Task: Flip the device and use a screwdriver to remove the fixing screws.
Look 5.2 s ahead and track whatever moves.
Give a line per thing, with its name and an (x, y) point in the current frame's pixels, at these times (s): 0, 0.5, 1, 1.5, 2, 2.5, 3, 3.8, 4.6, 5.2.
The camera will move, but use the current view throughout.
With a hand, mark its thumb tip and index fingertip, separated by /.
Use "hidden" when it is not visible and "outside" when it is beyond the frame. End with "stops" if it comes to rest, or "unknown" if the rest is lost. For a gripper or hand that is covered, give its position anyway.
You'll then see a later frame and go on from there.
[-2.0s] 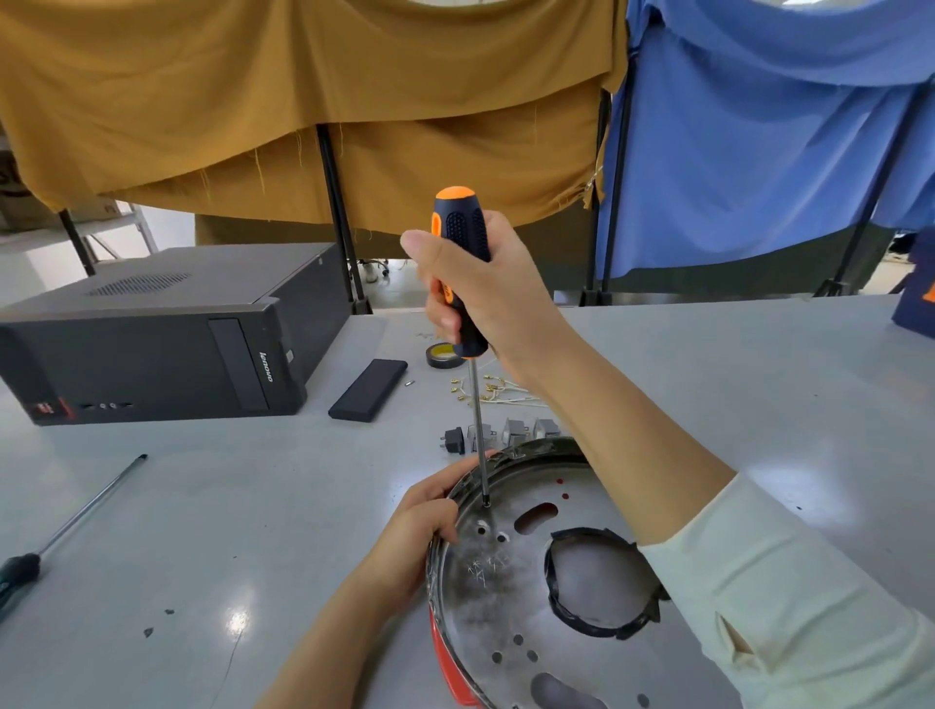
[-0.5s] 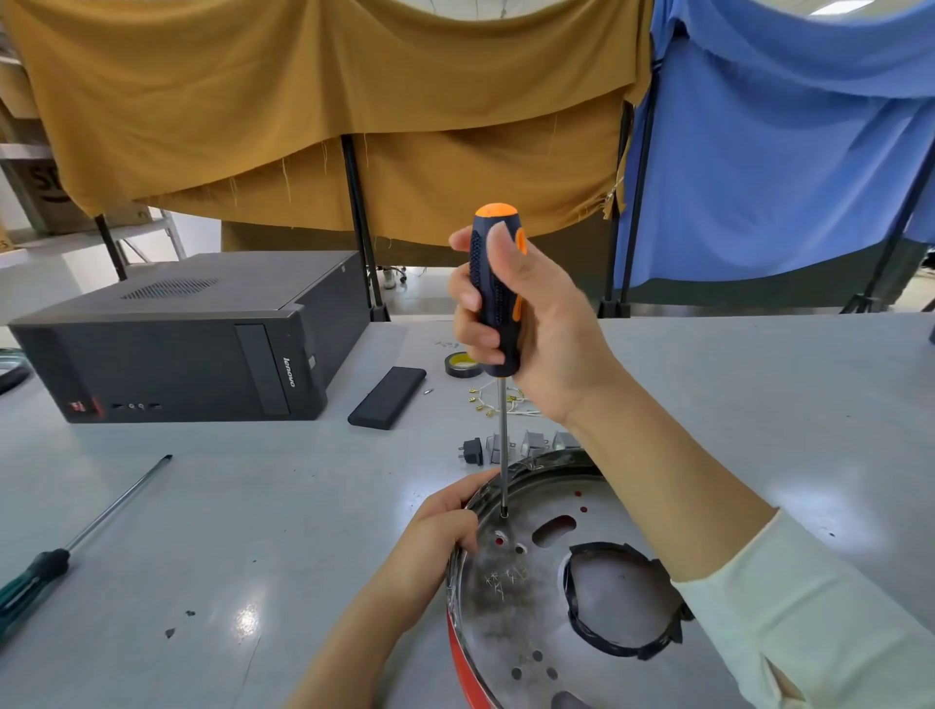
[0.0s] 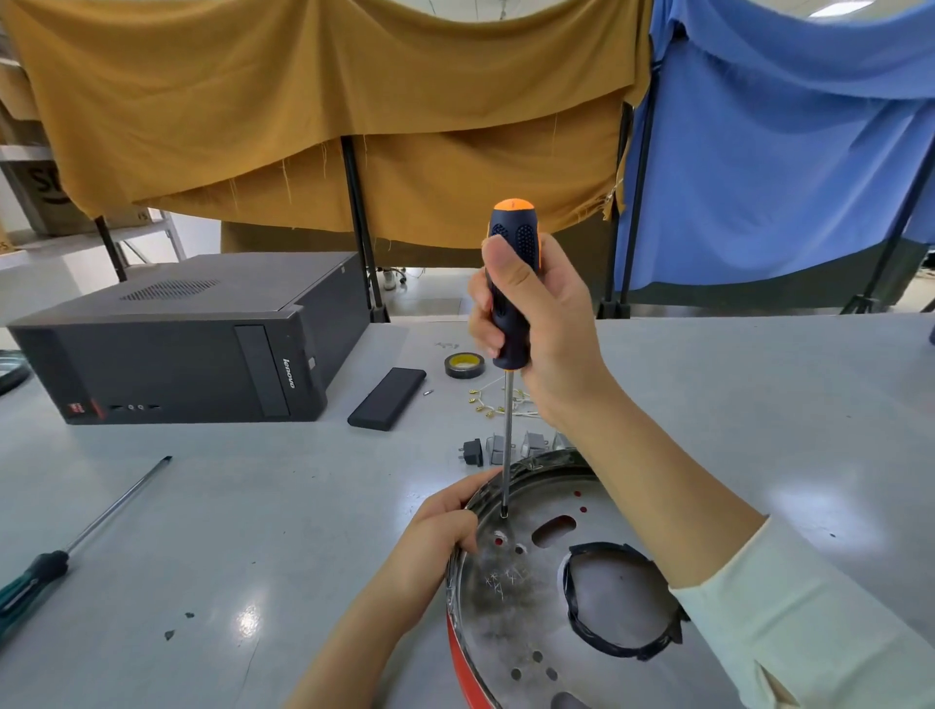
right hand: (484, 247)/(493, 266) (487, 255)/(491, 271) (481, 241)/(490, 266) (506, 239)/(481, 269) (530, 233)/(465, 255) (511, 238)/(482, 248) (509, 239)/(479, 253) (517, 228)/(464, 253) (498, 247)/(476, 260) (512, 245)/(466, 257)

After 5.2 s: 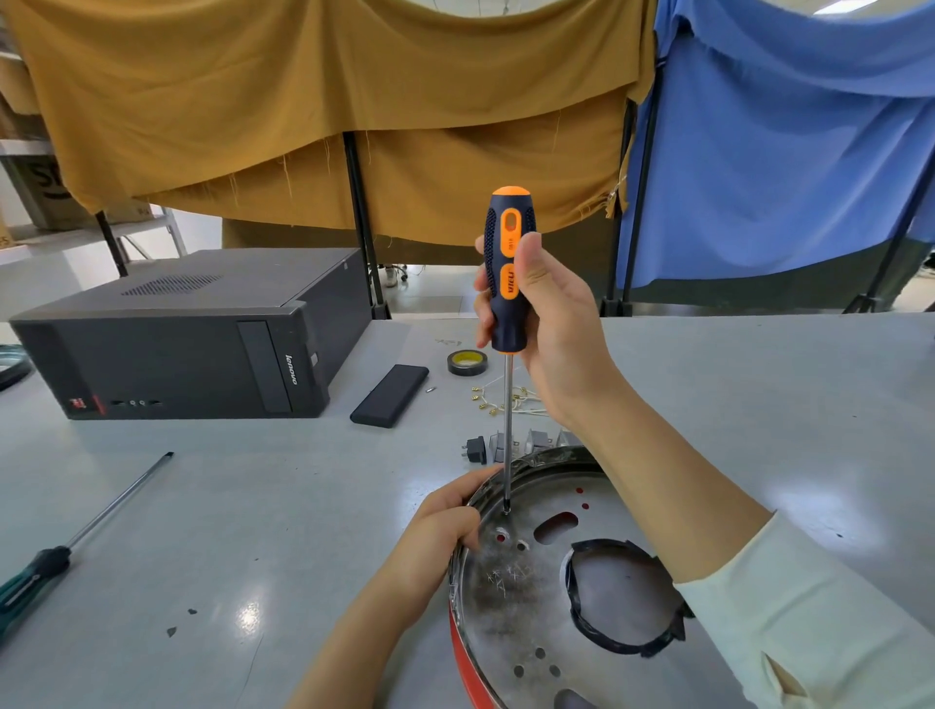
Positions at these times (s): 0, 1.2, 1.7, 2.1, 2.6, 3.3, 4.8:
left hand: (477, 553)/(531, 485) (475, 550)/(532, 482) (475, 551)/(530, 483) (475, 551)/(529, 483) (475, 549)/(530, 480) (477, 549)/(532, 480) (497, 497)/(506, 489)
right hand: (520, 240)/(473, 252) (511, 227)/(499, 240) (509, 233)/(508, 246) (540, 215)/(481, 240) (526, 217)/(494, 246) (509, 238)/(490, 256) (520, 238)/(494, 260)

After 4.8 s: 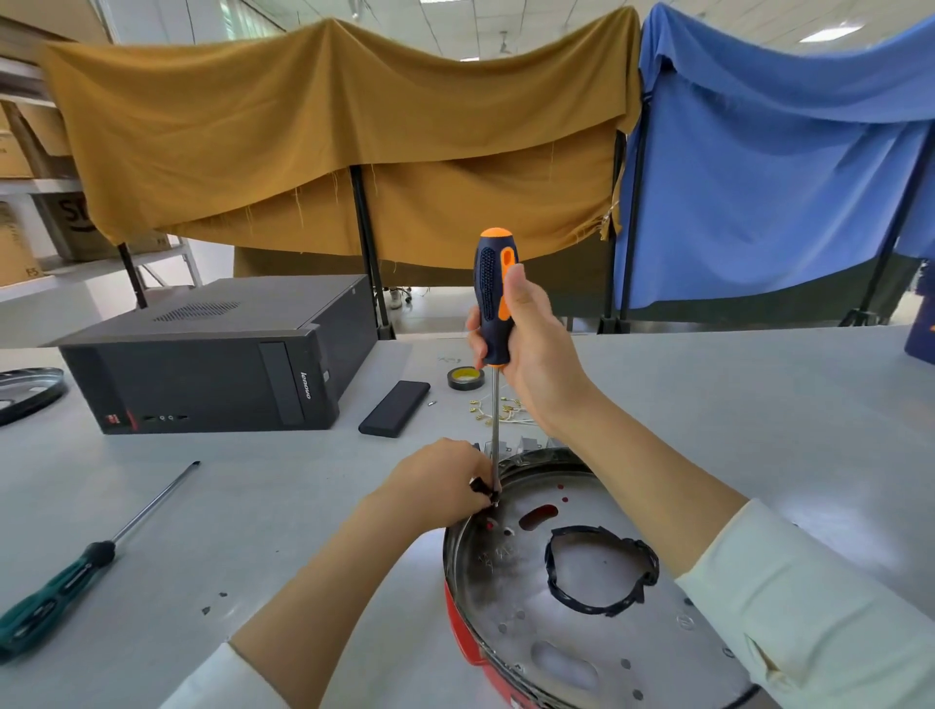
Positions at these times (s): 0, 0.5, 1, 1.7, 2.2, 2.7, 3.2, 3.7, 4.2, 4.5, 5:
navy and orange screwdriver: (495, 332) (499, 332) (503, 332) (514, 304) (537, 319) (541, 426) (533, 454) (534, 453) (560, 383) (571, 381) (581, 337)
round red appliance base with metal plate: (602, 585) (602, 585) (602, 585) (602, 585) (602, 585) (602, 585) (602, 585) (602, 585) (600, 587) (539, 570) (536, 569)
small screw: (495, 500) (497, 501) (499, 498) (490, 475) (409, 444) (408, 459) (423, 426) (434, 401) stops
left hand: (488, 493)/(497, 487) (496, 492)/(494, 485) (499, 490)/(489, 478) (495, 473)/(483, 471) (406, 452)/(404, 452) (402, 462)/(409, 461) (430, 419)/(437, 422) (435, 393)/(431, 375) (490, 491)/(509, 438) (418, 505)/(430, 451) (438, 471)/(460, 447)
right hand: (495, 272)/(478, 288) (469, 297)/(480, 297) (482, 300)/(496, 297) (483, 273)/(487, 271) (504, 313)/(499, 338) (518, 453)/(516, 441) (533, 477)/(511, 454) (528, 476)/(514, 453) (514, 404)/(522, 378) (526, 390)/(523, 368) (554, 312)/(578, 371)

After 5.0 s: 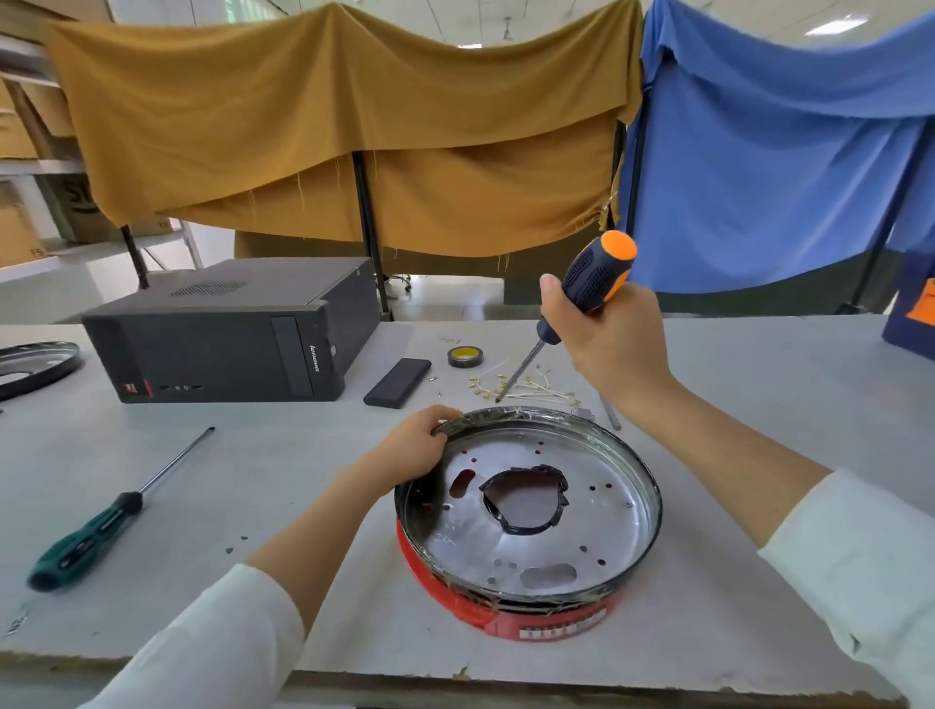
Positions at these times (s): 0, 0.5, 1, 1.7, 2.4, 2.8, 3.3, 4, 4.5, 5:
navy and orange screwdriver: (570, 303) (558, 317) (553, 328) (555, 329) (561, 325) (560, 327) (540, 304) (523, 281) (520, 283) (531, 297)
round red appliance base with metal plate: (527, 519) (533, 518) (532, 519) (531, 518) (531, 519) (530, 518) (533, 519) (552, 509) (556, 514) (524, 518)
right hand: (547, 279)/(567, 333) (531, 304)/(556, 343) (523, 315)/(548, 350) (525, 316)/(547, 350) (536, 313)/(560, 349) (533, 315)/(556, 350) (521, 283)/(535, 316) (507, 264)/(527, 294) (497, 269)/(514, 285) (501, 286)/(525, 301)

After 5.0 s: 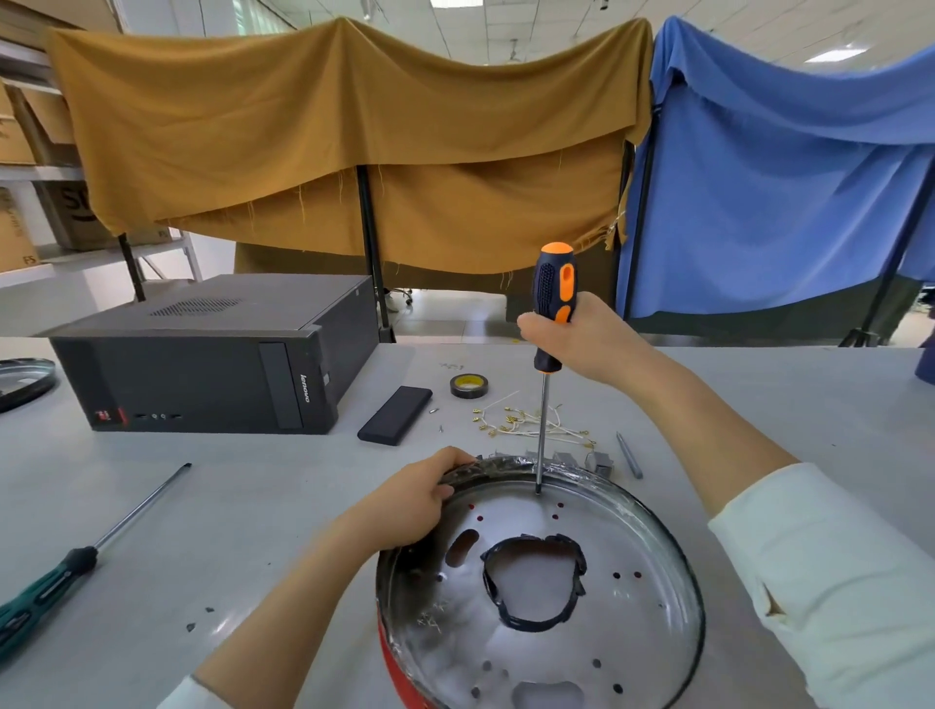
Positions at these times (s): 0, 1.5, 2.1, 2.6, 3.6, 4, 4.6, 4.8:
navy and orange screwdriver: (551, 336) (568, 340) (556, 333) (572, 330) (570, 344) (560, 344) (556, 344) (564, 335)
round red appliance base with metal plate: (538, 592) (557, 597) stops
left hand: (445, 480)/(474, 463) (477, 502)/(492, 461) stops
right hand: (517, 322)/(544, 340) (518, 296)/(547, 304) (521, 295)/(534, 292) (541, 287)/(562, 290) (525, 296)/(551, 310) (516, 293)/(538, 309) (508, 307)/(536, 310) (526, 296)/(550, 298)

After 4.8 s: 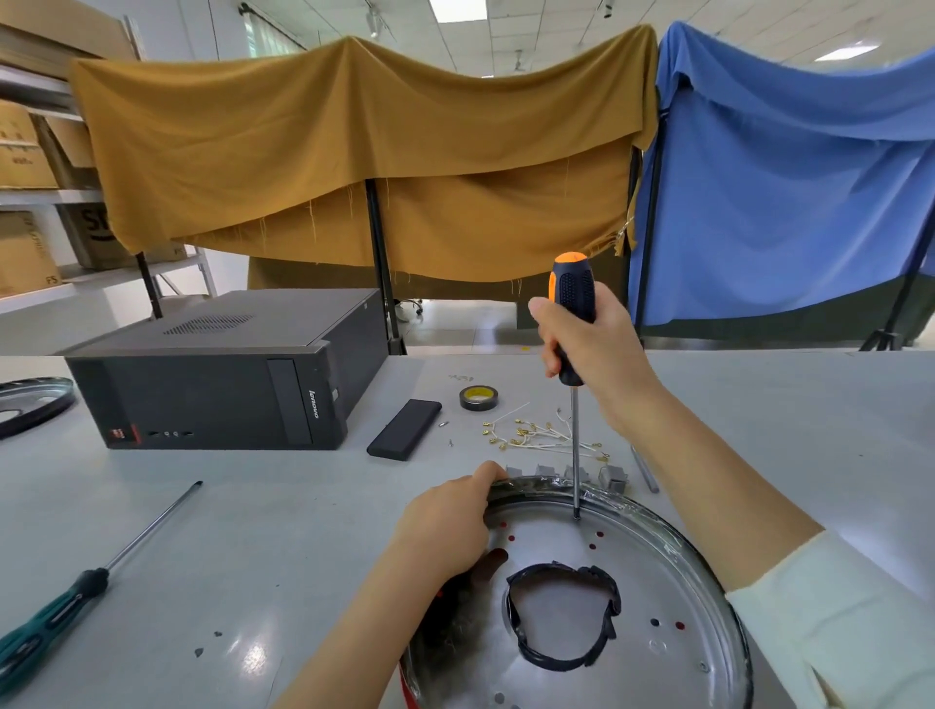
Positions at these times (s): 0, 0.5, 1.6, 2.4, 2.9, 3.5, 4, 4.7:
navy and orange screwdriver: (573, 349) (580, 350) (598, 350) (610, 346) (615, 355) (600, 349) (595, 350) (588, 345)
right hand: (532, 309)/(557, 312) (534, 317)/(558, 317) (556, 311)/(576, 312) (577, 312)/(599, 312) (568, 302)/(601, 324) (584, 279)/(591, 291) (563, 284)/(588, 299) (604, 282)/(573, 296)

